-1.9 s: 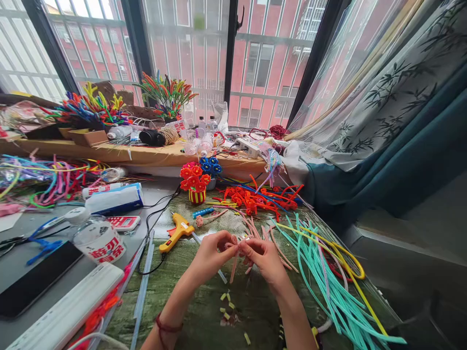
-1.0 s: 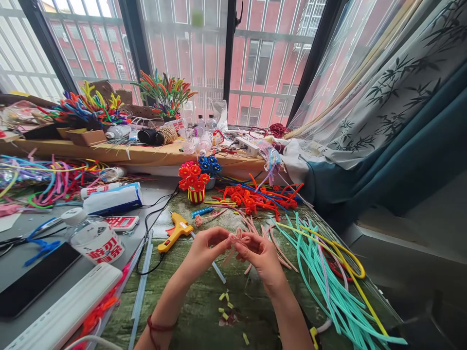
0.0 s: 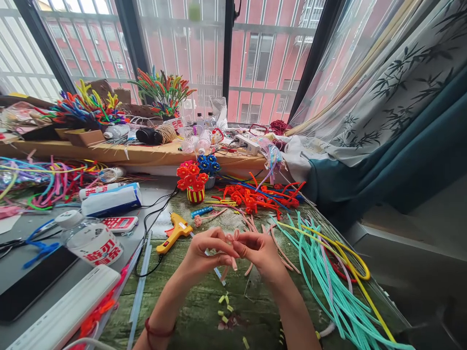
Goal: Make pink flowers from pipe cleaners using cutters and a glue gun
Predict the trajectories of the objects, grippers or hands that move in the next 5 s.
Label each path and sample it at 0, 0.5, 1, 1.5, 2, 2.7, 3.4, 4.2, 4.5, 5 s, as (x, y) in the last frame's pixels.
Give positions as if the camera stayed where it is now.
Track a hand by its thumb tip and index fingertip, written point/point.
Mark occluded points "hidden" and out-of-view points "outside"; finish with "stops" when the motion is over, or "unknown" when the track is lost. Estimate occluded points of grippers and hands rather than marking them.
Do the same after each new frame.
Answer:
pink pipe cleaner flower: (233, 241) (237, 236) (234, 235) (235, 235) (236, 234) (236, 234) (237, 235) (240, 233) (242, 233) (238, 237)
left hand: (237, 262)/(239, 261) (236, 242)/(231, 246) (234, 239)/(229, 246) (228, 230)/(228, 239) (233, 236)/(228, 243) (236, 238)/(235, 245) (239, 241)/(238, 240) (247, 248)/(246, 258) (246, 245)/(245, 246) (240, 240)/(239, 239)
right hand: (231, 245)/(228, 240) (240, 234)/(232, 233) (235, 244)/(233, 234) (238, 238)/(238, 236) (237, 240)/(237, 234) (236, 241)/(238, 237) (235, 242)/(237, 240) (240, 235)/(243, 233) (242, 235)/(244, 232) (236, 240)/(238, 239)

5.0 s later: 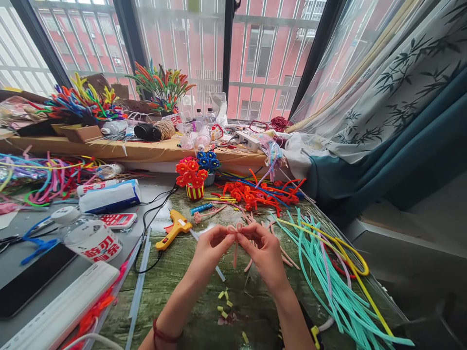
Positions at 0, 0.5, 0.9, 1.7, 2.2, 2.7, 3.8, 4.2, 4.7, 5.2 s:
pink pipe cleaner flower: (237, 233) (237, 234) (238, 238) (236, 244) (232, 244) (231, 244) (234, 248) (234, 243) stops
left hand: (240, 236)/(238, 236) (241, 240)/(240, 237) (237, 248)/(243, 248) (214, 254)/(224, 244) (237, 248)/(236, 248) (236, 248)/(236, 247) (235, 274)/(239, 269) (232, 244)/(235, 253) (236, 248)/(235, 250) (237, 247)/(236, 246)
right hand: (236, 236)/(238, 235) (238, 235)/(239, 236) (238, 242)/(239, 239) (238, 249)/(241, 246) (234, 249)/(237, 246) (232, 249)/(235, 247) (236, 255)/(234, 251) (237, 244)/(240, 240) (232, 245)/(235, 241) (233, 247)/(235, 243)

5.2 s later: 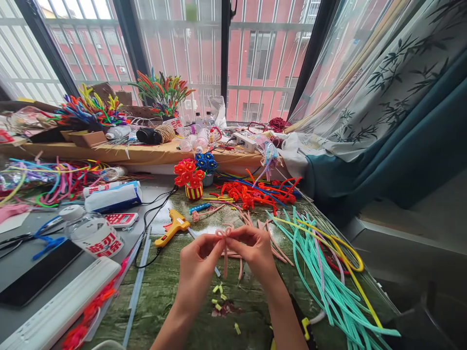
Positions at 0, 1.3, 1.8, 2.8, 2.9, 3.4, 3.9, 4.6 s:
left hand: (228, 241)/(228, 241) (228, 245)/(227, 246) (222, 243)/(221, 246) (220, 243)/(221, 249) (219, 244)/(219, 249) (226, 240)/(225, 245) (226, 242)/(227, 240) (225, 242)/(224, 241)
right hand: (225, 241)/(227, 237) (225, 239)/(223, 235) (226, 237)/(225, 233) (229, 238)/(228, 236) (230, 238)/(228, 235) (227, 235)/(230, 235) (221, 244)/(218, 240) (222, 241)/(222, 246)

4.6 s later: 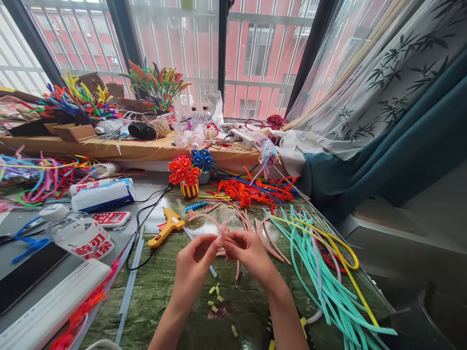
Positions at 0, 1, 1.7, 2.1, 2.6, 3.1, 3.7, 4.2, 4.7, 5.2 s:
pink pipe cleaner flower: (223, 239) (222, 242) (223, 246) (222, 242) (222, 246) (220, 236) (213, 234) (211, 234) (215, 227) (214, 224)
left hand: (221, 244)/(220, 242) (224, 246)/(222, 250) (226, 248)/(225, 262) (225, 246)/(226, 255) (226, 246)/(228, 255) (218, 243)/(221, 254) (211, 225)/(212, 232) (207, 226)/(208, 229) (214, 227)/(215, 229) (214, 229)/(215, 230)
right hand: (218, 242)/(218, 247) (222, 238)/(222, 239) (219, 242)/(220, 245) (226, 233)/(223, 235) (223, 236)/(221, 235) (222, 234)/(220, 239) (214, 228)/(216, 230) (214, 228)/(216, 230) (213, 224)/(212, 228) (213, 228)/(211, 233)

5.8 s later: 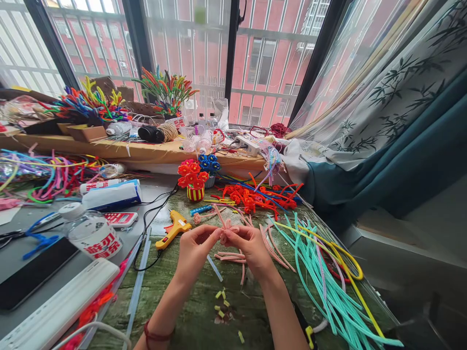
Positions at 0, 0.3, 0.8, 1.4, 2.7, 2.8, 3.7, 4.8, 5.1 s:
pink pipe cleaner flower: (225, 228) (226, 229) (226, 229) (223, 228) (221, 245) (220, 247) (220, 253) (221, 249) (223, 251)
left hand: (224, 232)/(224, 234) (225, 232)/(225, 235) (225, 234)/(225, 234) (224, 233)/(224, 234) (224, 240)/(222, 246) (223, 241)/(221, 246) (226, 243)/(221, 251) (220, 246)/(224, 248) (215, 248)/(220, 257)
right hand: (226, 232)/(222, 240) (227, 231)/(223, 240) (225, 234)/(222, 238) (225, 233)/(219, 238) (218, 251)/(225, 254) (217, 251)/(223, 257) (218, 255)/(216, 258) (224, 248)/(221, 257) (225, 249)/(227, 261)

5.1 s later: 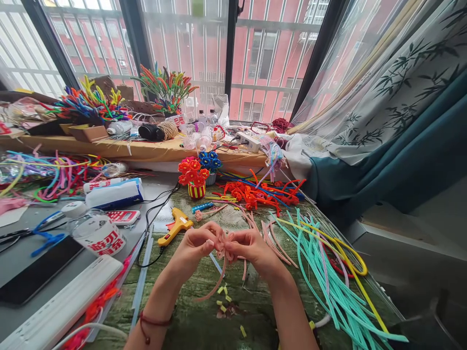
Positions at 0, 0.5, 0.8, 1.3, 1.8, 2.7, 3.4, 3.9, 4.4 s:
pink pipe cleaner flower: (223, 247) (224, 244) (222, 244) (225, 244) (224, 242) (222, 237) (222, 237) (221, 233) (222, 233)
left hand: (215, 245)/(220, 253) (225, 242)/(225, 246) (224, 241)/(222, 251) (222, 244)/(226, 247) (226, 243)/(218, 253) (222, 235)/(220, 235) (222, 236)/(221, 241) (217, 229)/(218, 231) (226, 234)/(223, 241)
right hand: (225, 245)/(227, 258) (223, 243)/(223, 253) (223, 242)/(223, 252) (225, 241)/(225, 254) (225, 244)/(226, 255) (225, 240)/(225, 242) (223, 241)/(220, 240) (223, 236)/(222, 238) (220, 236)/(223, 243)

